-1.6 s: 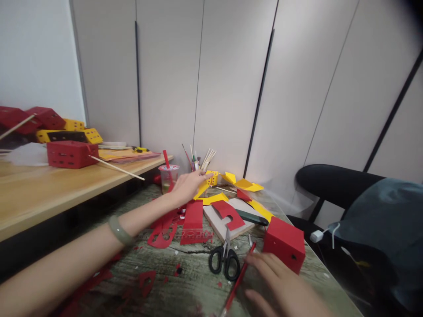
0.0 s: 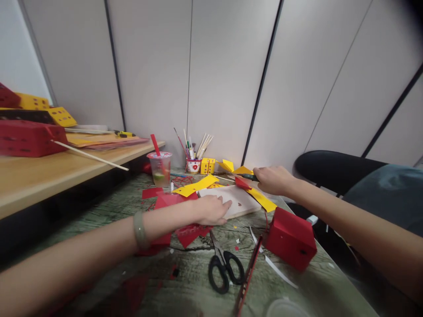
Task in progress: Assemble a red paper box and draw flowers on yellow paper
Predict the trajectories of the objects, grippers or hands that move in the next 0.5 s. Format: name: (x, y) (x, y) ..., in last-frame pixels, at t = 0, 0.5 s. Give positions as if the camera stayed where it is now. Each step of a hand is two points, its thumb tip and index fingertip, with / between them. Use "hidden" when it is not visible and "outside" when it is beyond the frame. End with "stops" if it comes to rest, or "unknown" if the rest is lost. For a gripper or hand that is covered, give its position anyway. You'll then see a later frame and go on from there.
left hand: (228, 221)/(231, 204) (226, 208)/(230, 201)
right hand: (257, 183)/(257, 178) (269, 185)/(268, 180)

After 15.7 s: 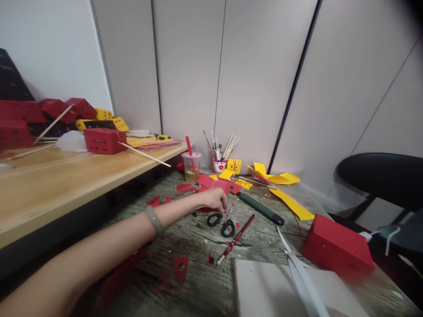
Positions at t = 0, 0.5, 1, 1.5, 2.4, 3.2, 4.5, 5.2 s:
white tape roll: hidden hidden (343, 312) outside outside outside outside (337, 312)
small red paper star: hidden hidden (267, 238) (320, 293) outside hidden outside hidden
left hand: (228, 210)/(227, 208) (230, 204)/(229, 202) (265, 240)/(263, 239) (325, 304)/(312, 295) outside outside outside outside

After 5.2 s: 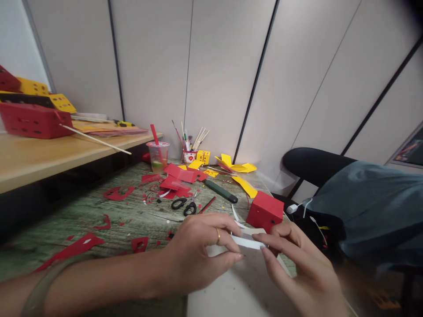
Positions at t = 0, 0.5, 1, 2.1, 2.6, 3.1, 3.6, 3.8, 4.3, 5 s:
white tape roll: (246, 240) (244, 234) (256, 229) (286, 252) (288, 259) (294, 261) (302, 278) (316, 277) (303, 288) (287, 247)
small red paper star: hidden hidden hidden (244, 245) (242, 254) hidden hidden hidden hidden (240, 249)
left hand: (241, 253)/(244, 257) (237, 239)/(239, 243) (251, 258)/(256, 253) (242, 245)/(249, 249) (242, 251)/(249, 257) (241, 254)/(246, 255) (237, 251)/(239, 258) (238, 249)/(240, 256) (236, 254)/(240, 263) (239, 250)/(244, 252)
right hand: (266, 249)/(254, 239) (284, 237)/(268, 235) (283, 217)/(254, 208) (252, 248)/(253, 242) (250, 254)/(250, 245) (253, 254)/(250, 253) (254, 275)/(245, 272) (253, 270)/(249, 260) (257, 267)/(247, 261) (269, 233)/(259, 237)

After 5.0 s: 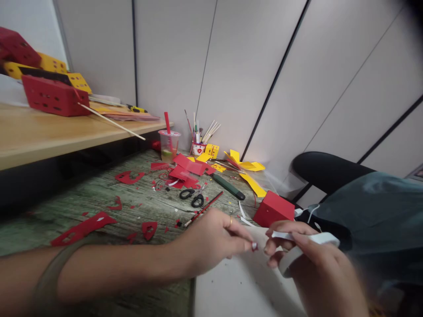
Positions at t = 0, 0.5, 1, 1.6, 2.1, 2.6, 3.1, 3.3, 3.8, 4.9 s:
white tape roll: (308, 252) (280, 264) (259, 223) (255, 214) (255, 214) (258, 220) (265, 227) (244, 204) (226, 228) hidden
small red paper star: (254, 247) (239, 286) (239, 286) (239, 286) (239, 286) (239, 286) (239, 286) (239, 286) (237, 286) (255, 247)
left hand: (252, 247)/(256, 250) (239, 238)/(249, 231) (252, 232)/(257, 228) (248, 227)/(259, 227) (247, 231)/(258, 230) (250, 237)/(261, 238) (254, 241)/(261, 242) (240, 216)/(243, 216) (231, 265)/(235, 240) (249, 245)/(257, 247)
right hand: (287, 235)/(276, 237) (284, 227)/(260, 285) (312, 217)/(291, 216) (290, 223)/(285, 229) (288, 221)/(284, 225) (290, 223)/(288, 230) (294, 222)/(288, 214) (269, 234)/(269, 234) (244, 288)/(233, 292) (254, 245)/(254, 255)

